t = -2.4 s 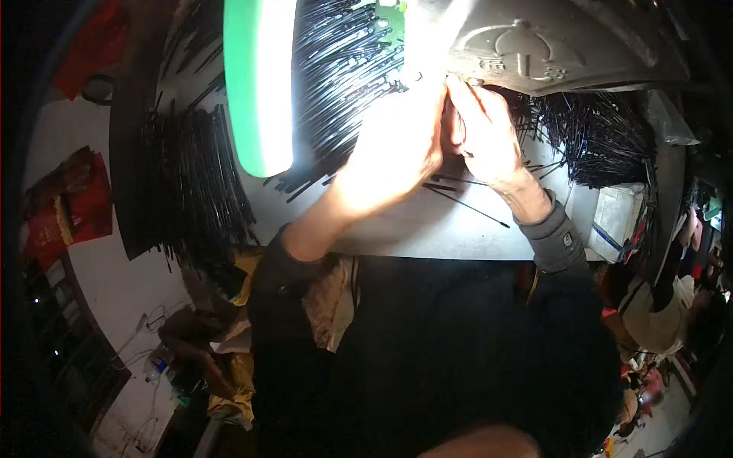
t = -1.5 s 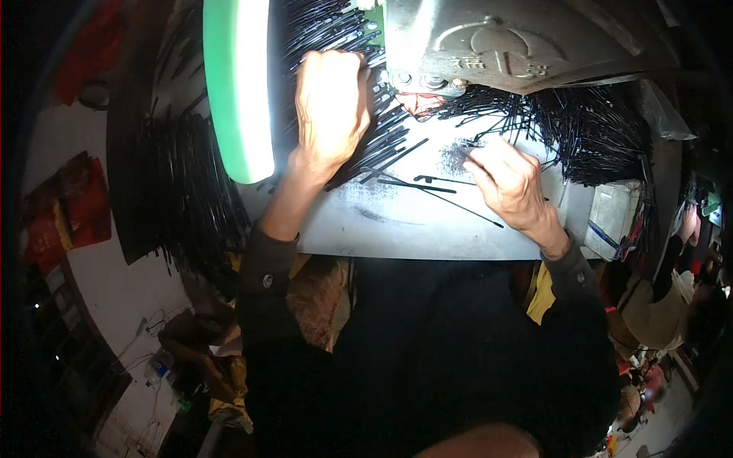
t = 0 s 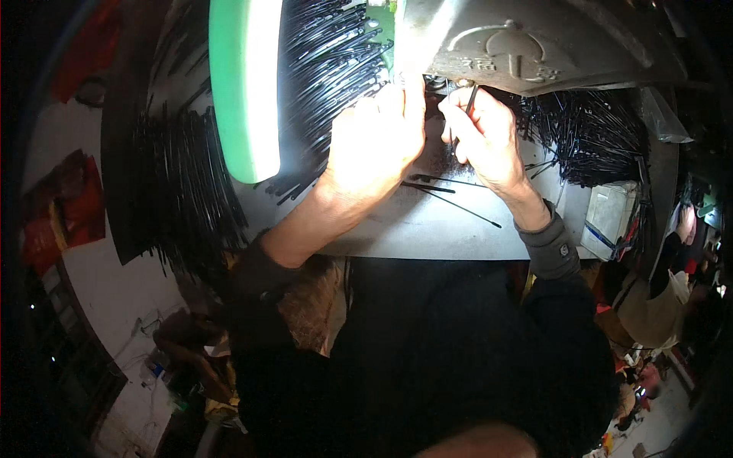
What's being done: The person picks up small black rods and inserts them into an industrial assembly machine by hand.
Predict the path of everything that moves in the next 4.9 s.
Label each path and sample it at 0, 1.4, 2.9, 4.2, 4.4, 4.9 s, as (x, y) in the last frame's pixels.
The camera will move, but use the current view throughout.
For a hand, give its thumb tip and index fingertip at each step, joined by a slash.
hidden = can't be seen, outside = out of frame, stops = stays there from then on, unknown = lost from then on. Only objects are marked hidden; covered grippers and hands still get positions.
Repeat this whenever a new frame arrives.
folding black umbrella rib: hidden (413, 96) (459, 172) (396, 168) stops
left hand: (396, 117)/(410, 78) (349, 115)/(365, 106) (415, 134)/(419, 135) (427, 107)/(422, 91) (429, 105)/(422, 88) (433, 101)/(436, 74)
right hand: (446, 108)/(444, 114) (511, 94)/(481, 92) (580, 159)/(579, 153) (439, 106)/(429, 108) (439, 103)/(431, 108) (449, 95)/(437, 103)

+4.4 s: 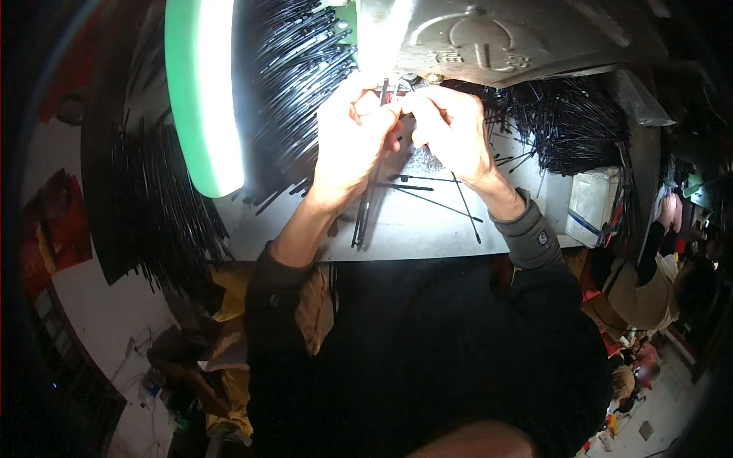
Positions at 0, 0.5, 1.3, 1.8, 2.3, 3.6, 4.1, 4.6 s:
folding black umbrella rib: (371, 172) (372, 174) (364, 173) (385, 164) (387, 156) hidden hidden hidden
thin black tipped rod: (454, 175) (456, 169) (471, 147) (418, 182) (425, 170) hidden hidden hidden
long thin black tipped rod: (433, 203) (433, 203) (433, 203) (433, 203) (433, 203) (404, 197) (408, 214) (415, 214)
left hand: (400, 104)/(393, 88) (405, 100)/(407, 72) (399, 96)/(402, 78) (413, 98)/(404, 82) (413, 84)/(414, 82) (190, 146)/(169, 132) (375, 198)/(373, 194) (360, 205)/(371, 194)
right hand: (411, 102)/(404, 107) (421, 93)/(409, 102) (432, 79)/(420, 105) (405, 147)/(402, 181) (410, 129)/(409, 167) (433, 210)/(434, 199) (450, 211)/(450, 203) (480, 142)/(473, 133)

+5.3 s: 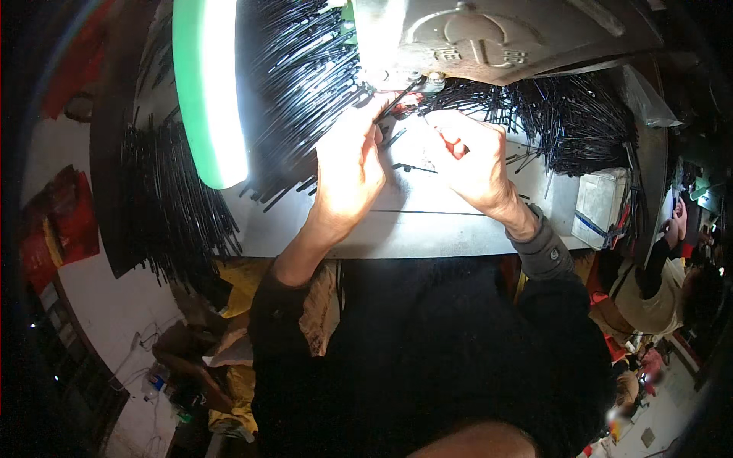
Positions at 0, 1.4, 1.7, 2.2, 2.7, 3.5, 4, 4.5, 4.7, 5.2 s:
short black channel rod: (392, 105) hidden hidden (379, 186) (402, 160) (435, 122) (436, 117) stops
left hand: (368, 136)/(385, 99) (373, 112)/(395, 74) (381, 120)/(402, 82) (328, 74)/(324, 68) (362, 119)/(376, 89) (377, 118)/(388, 84) (380, 103)/(393, 76) (380, 100)/(391, 78) (380, 101)/(392, 78) (381, 105)/(395, 70)
right hand: (425, 138)/(422, 120) (426, 102)/(419, 96) (426, 98)/(414, 99) (382, 161)/(374, 163) (427, 184)/(426, 180) (420, 125)/(416, 119) (425, 115)/(418, 107) stops

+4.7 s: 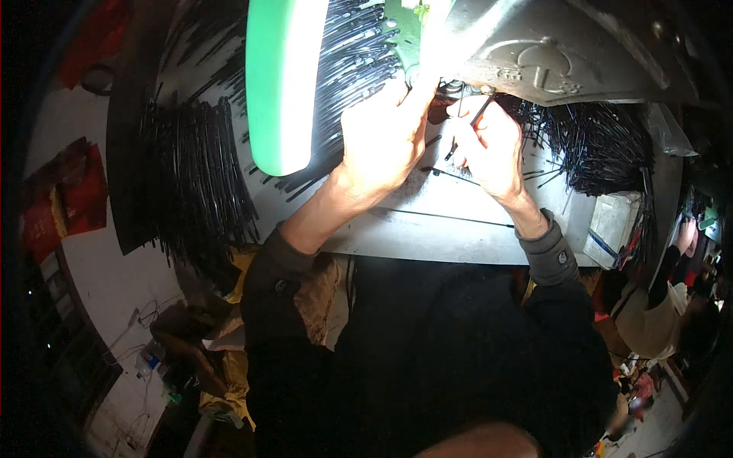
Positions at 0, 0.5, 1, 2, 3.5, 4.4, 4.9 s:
long thin black tipped rod: (442, 218) (442, 218) (442, 218) (442, 218) (455, 220) (467, 196) (477, 192)
folding black umbrella rib: hidden hidden (431, 106) (427, 117) (389, 90) (327, 214) (410, 166)
left hand: (418, 103)/(434, 82) (419, 107)/(439, 74) (409, 139)/(416, 114) (348, 126)/(362, 125) (307, 84)/(321, 76) (318, 168)/(332, 172) (435, 120)/(438, 120)
right hand: (456, 122)/(452, 113) (456, 121)/(453, 112) (466, 126)/(450, 125) (483, 126)/(464, 124) (403, 221)/(404, 206) (418, 183)/(418, 169) (468, 123)/(462, 110)

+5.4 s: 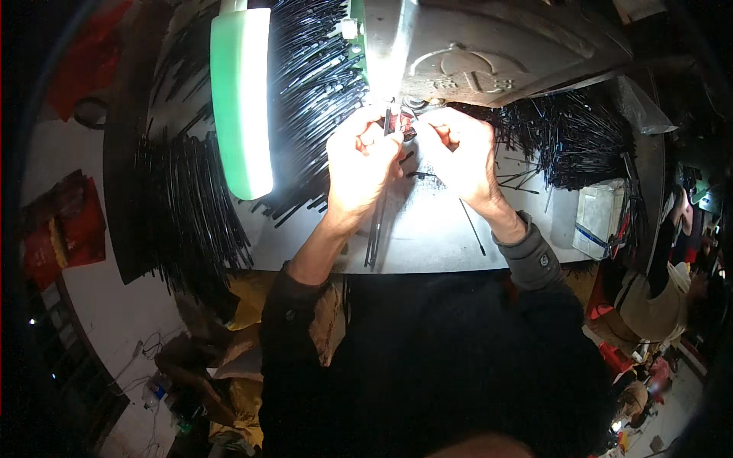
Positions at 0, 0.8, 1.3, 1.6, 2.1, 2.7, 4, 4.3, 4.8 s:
long thin black tipped rod: (458, 195) (453, 180) (475, 172) (422, 204) (431, 194) (430, 188) hidden hidden hidden
folding black umbrella rib: (380, 189) (388, 186) (386, 188) (398, 182) (402, 180) (404, 173) hidden hidden hidden
left hand: (398, 136)/(396, 118) (417, 117)/(413, 108) (414, 121)/(415, 92) (421, 120)/(417, 100) (425, 102)/(416, 93) (426, 102)/(416, 98) (251, 151)/(236, 132) (331, 191)/(328, 182) (360, 202)/(360, 196)
right hand: (421, 129)/(418, 127) (431, 112)/(424, 111) (438, 109)/(428, 125) (417, 170)/(414, 192) (424, 159)/(421, 185) (425, 154)/(421, 179) (520, 180)/(516, 172) (523, 177)/(520, 173) (487, 166)/(483, 157)

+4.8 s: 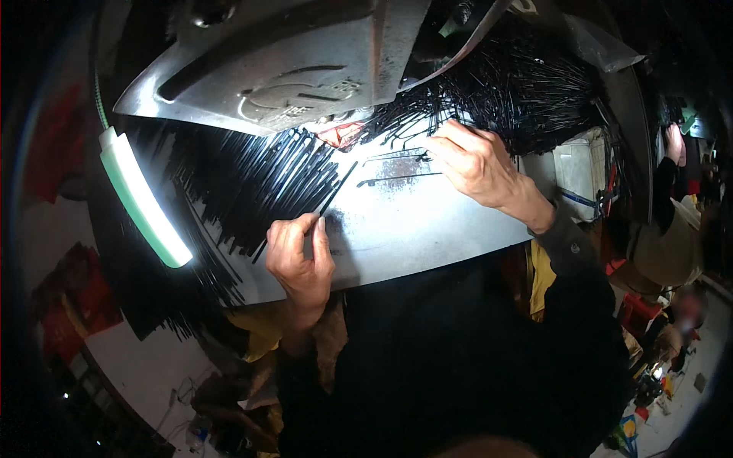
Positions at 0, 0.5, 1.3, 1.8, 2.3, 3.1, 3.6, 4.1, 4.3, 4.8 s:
thin black rod with hooked end: (412, 175) (412, 175) (434, 189) (445, 242) stops
small bunch of short black rods: (415, 155) (407, 154) (414, 159) (410, 169) (415, 175) (401, 199) (386, 197) (414, 196) (412, 200) (403, 203)
left hand: (318, 222)/(315, 217) (344, 227)/(343, 220) (393, 214)/(395, 197) (381, 229)/(392, 216) (383, 174)/(381, 167) (338, 224)/(335, 212) (339, 219)/(326, 208) (409, 228)/(387, 185) (404, 228)/(387, 185) (397, 222)/(384, 194)
right hand: (440, 152)/(432, 144) (429, 139)/(424, 134) (441, 155)/(420, 127) (446, 160)/(430, 141) (439, 173)/(438, 167) (433, 193)/(432, 187) (422, 196)/(415, 184) (441, 176)/(430, 161) (443, 167)/(426, 145) (422, 209)/(418, 176)

